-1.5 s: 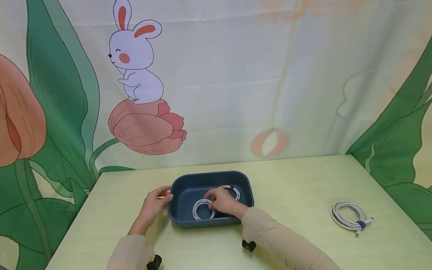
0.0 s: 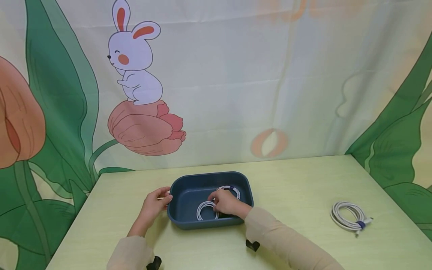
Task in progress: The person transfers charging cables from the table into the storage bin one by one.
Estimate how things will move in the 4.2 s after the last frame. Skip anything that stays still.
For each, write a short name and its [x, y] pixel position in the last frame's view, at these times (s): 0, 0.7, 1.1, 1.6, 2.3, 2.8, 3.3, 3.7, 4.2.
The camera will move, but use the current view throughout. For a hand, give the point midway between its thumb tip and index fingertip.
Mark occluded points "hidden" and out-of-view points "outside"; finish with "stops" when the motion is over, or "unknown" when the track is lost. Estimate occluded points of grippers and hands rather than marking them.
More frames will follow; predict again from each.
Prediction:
right hand: [207, 197] [206, 198] [206, 198] [206, 199] [206, 199] [208, 195] [211, 192] [214, 188] [218, 186]

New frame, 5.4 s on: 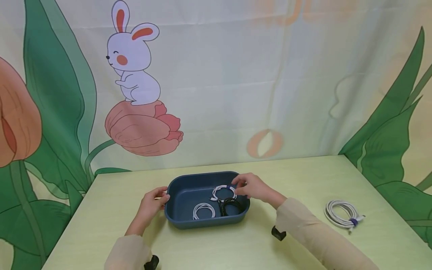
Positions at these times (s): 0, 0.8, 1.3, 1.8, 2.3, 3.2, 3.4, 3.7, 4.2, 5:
right hand: [226, 182] [235, 178] [241, 178] [246, 177] [253, 176] [264, 177] [267, 176] [269, 176] [275, 175] [282, 175]

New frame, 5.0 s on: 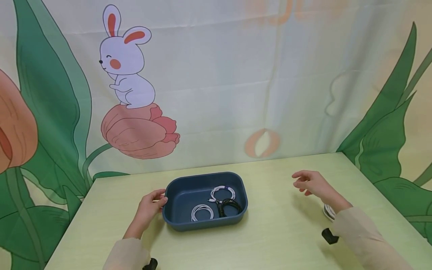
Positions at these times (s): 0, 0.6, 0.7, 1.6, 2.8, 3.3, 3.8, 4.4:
right hand: [279, 174] [286, 174] [287, 174] [296, 175] [309, 176] [317, 178] [320, 180] [322, 182]

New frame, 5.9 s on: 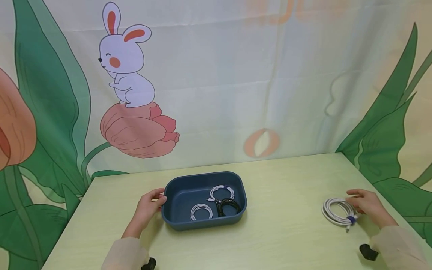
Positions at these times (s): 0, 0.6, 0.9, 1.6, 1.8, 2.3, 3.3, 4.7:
large coiled white cable with purple strap: [340, 211] [340, 211] [340, 211] [340, 211] [339, 211] [339, 211] [340, 210] [334, 202]

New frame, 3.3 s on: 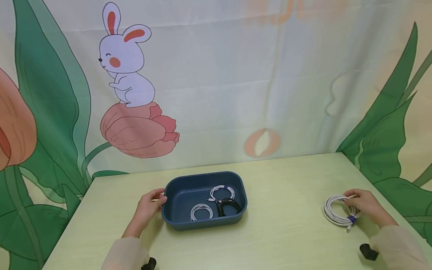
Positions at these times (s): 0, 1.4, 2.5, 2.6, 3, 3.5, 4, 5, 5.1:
large coiled white cable with purple strap: [340, 210] [334, 202] [322, 194] [320, 193] [316, 193] [311, 190] [306, 186] [291, 182] [289, 182]
right hand: [325, 192] [321, 185] [310, 178] [309, 177] [305, 176] [300, 174] [295, 171] [282, 168] [280, 168]

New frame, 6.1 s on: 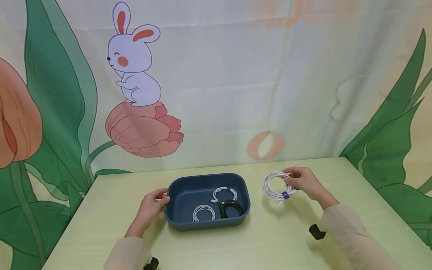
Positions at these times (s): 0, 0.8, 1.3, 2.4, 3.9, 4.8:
large coiled white cable with purple strap: [279, 185] [270, 183] [266, 183] [252, 181] [234, 184] [223, 186]
right hand: [271, 171] [262, 170] [259, 169] [247, 168] [232, 170] [222, 172]

